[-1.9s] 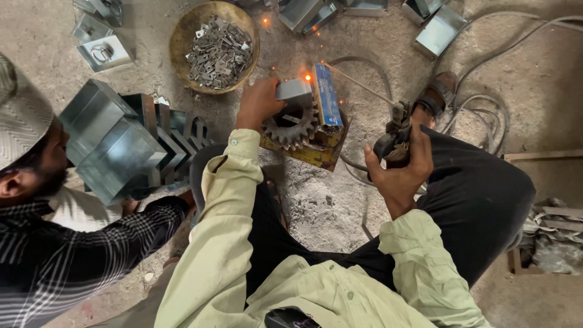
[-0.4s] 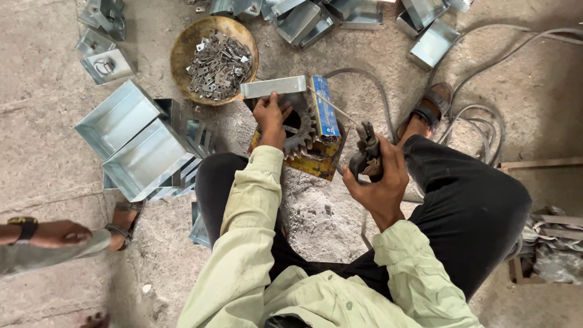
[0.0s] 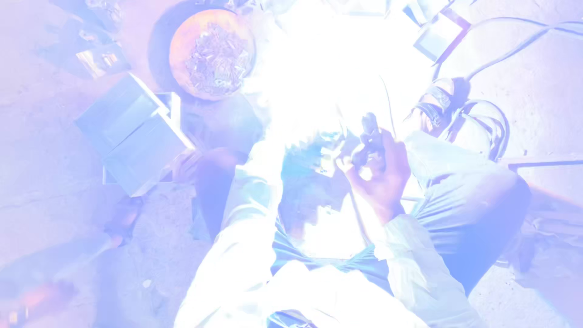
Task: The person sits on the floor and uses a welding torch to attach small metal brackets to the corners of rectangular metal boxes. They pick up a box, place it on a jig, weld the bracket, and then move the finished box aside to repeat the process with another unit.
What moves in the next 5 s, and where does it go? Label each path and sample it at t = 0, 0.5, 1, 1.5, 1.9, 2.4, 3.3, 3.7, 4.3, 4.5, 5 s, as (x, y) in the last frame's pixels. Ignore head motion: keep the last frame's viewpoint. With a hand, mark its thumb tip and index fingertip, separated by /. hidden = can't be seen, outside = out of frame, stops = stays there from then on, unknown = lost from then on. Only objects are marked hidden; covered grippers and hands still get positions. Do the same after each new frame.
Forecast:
welding electrode holder with rod: (369, 146) (368, 148) (370, 147) (385, 145) (397, 147) (389, 147) (375, 149) (377, 149) stops
rectangular sheet metal box: (272, 88) (272, 88) (271, 88) (268, 91) (280, 98) (286, 109) stops
left hand: (274, 88)/(276, 93) (274, 88)/(275, 94) (277, 92)/(278, 92) (273, 88)/(273, 92) (294, 121)/(295, 116) (293, 97)/(293, 94) (252, 79)/(255, 73) stops
right hand: (347, 160)/(372, 130) (347, 158)/(376, 128) (349, 160)/(379, 129) (359, 155)/(396, 130) (371, 155)/(402, 136) (366, 155)/(401, 127) (356, 161)/(381, 127) (356, 162)/(384, 129) stops

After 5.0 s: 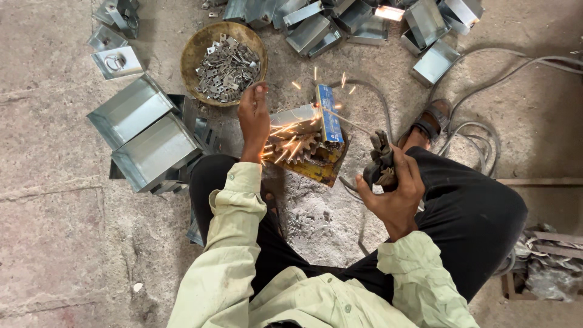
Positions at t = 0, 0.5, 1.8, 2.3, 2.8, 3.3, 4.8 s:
welding electrode holder with rod: (381, 162) (412, 159) (378, 167) (379, 166) (414, 156) (374, 167) (374, 161)
right hand: (361, 174)/(388, 143) (404, 154)/(410, 149) (360, 177)/(387, 149) (360, 177)/(386, 150) (407, 153)/(424, 144) (356, 178)/(387, 157) (357, 173)/(382, 150)

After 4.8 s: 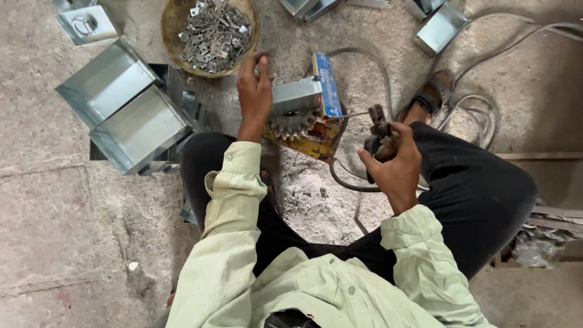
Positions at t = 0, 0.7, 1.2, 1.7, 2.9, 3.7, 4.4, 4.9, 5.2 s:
welding electrode holder with rod: (380, 137) (350, 137) (428, 140) (386, 138) (386, 140) (425, 134) (396, 143) (368, 140) (365, 137)
rectangular sheet metal box: (293, 97) (293, 97) (293, 97) (293, 97) (293, 97) (293, 97) (270, 76) stops
left hand: (264, 57)/(267, 54) (260, 58)/(260, 51) (255, 58)/(260, 54) (253, 55)/(257, 51) (254, 55)/(257, 51) (273, 68)/(266, 58) (268, 74)/(261, 71) (268, 76)/(271, 77) (272, 73)/(275, 78)
right hand: (361, 149)/(389, 126) (337, 151)/(354, 128) (416, 148)/(455, 123) (361, 152)/(402, 125) (362, 153)/(401, 128) (399, 144)/(449, 129) (371, 151)/(418, 129) (346, 152)/(385, 126) (345, 152)/(383, 124)

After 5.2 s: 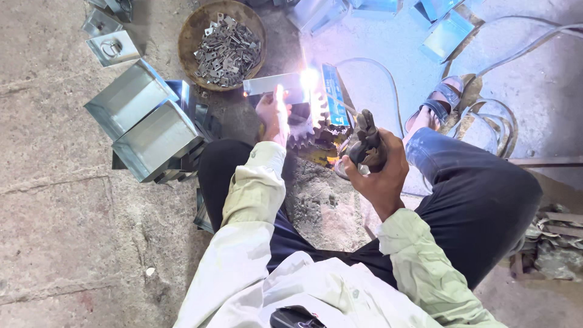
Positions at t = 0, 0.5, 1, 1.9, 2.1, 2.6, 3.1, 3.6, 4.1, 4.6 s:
welding electrode holder with rod: (364, 143) (367, 144) (363, 140) (429, 135) (433, 135) (446, 162) (410, 157) (421, 141) (468, 96) (438, 98)
rectangular sheet metal box: (277, 88) (276, 88) (274, 88) (268, 92) (273, 74) hidden hidden hidden hidden hidden
rectangular sheet metal box: (159, 140) (159, 140) (159, 140) (159, 140) (159, 140) (159, 140) (159, 140) (253, 138) (317, 95) (312, 117)
left hand: (278, 87)/(281, 91) (276, 89)/(280, 91) (276, 86)/(280, 89) (269, 86)/(269, 89) (279, 53)/(272, 54) (187, 120)/(159, 98) (164, 172)/(162, 161) (253, 180)/(230, 140) (325, 108)/(335, 78) (325, 128)/(328, 95)
right hand: (346, 158)/(381, 130) (346, 155)/(382, 131) (345, 157)/(379, 129) (409, 139)/(451, 125) (417, 142)/(457, 130) (496, 150)/(448, 141) (430, 147)/(408, 147) (433, 119)/(428, 120) (465, 77)/(479, 72) (457, 60)/(441, 77)

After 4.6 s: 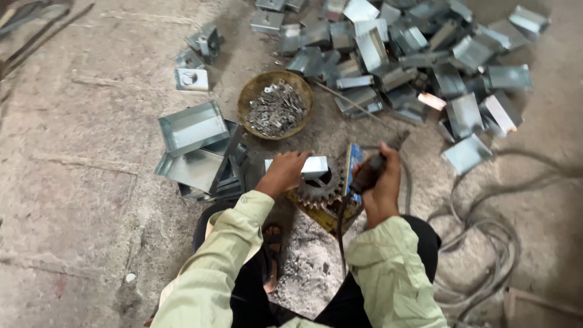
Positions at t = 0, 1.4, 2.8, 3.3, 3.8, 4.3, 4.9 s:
welding electrode holder with rod: (374, 168) (360, 177) (367, 177) stops
rectangular sheet metal box: (296, 168) (297, 143) (294, 134) (294, 134) (294, 134) (294, 134) (300, 130)
left hand: (301, 177)/(309, 153) (296, 148)/(303, 132) (283, 95)/(281, 85) (269, 91)/(277, 87) (271, 91)/(278, 87) (269, 90)/(277, 87) (300, 142)/(294, 128)
right hand: (386, 145)/(379, 155) (339, 181)/(365, 170) (347, 181)/(365, 175) (347, 182)/(366, 176) (347, 181)/(364, 173) (350, 182)/(370, 175) (350, 178)/(370, 173)

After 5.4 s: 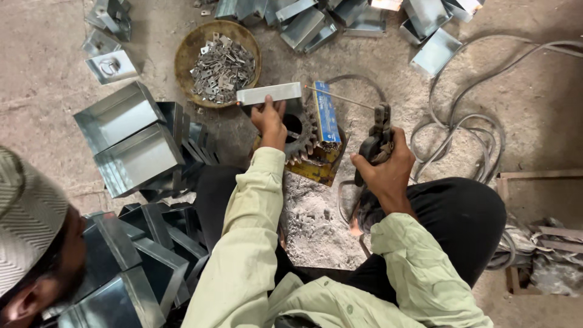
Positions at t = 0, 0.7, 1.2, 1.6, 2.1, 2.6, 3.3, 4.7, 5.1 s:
rectangular sheet metal box: (270, 98) (270, 99) (270, 98) (269, 98) (269, 98) (268, 97) (268, 98) (282, 119) (287, 117)
left hand: (267, 99)/(266, 101) (268, 99)/(271, 101) (267, 97)/(272, 100) (266, 96)/(272, 100) (267, 96)/(273, 101) (266, 96)/(270, 98) (267, 97)/(268, 100) (283, 111)/(288, 103) (277, 107)/(283, 96)
right hand: (354, 154)/(378, 137) (344, 156)/(367, 136) (348, 152)/(372, 132) (346, 153)/(368, 133) (347, 150)/(366, 131) (353, 145)/(373, 132) (353, 147)/(370, 135) (355, 152)/(378, 135) (354, 163)/(374, 139)

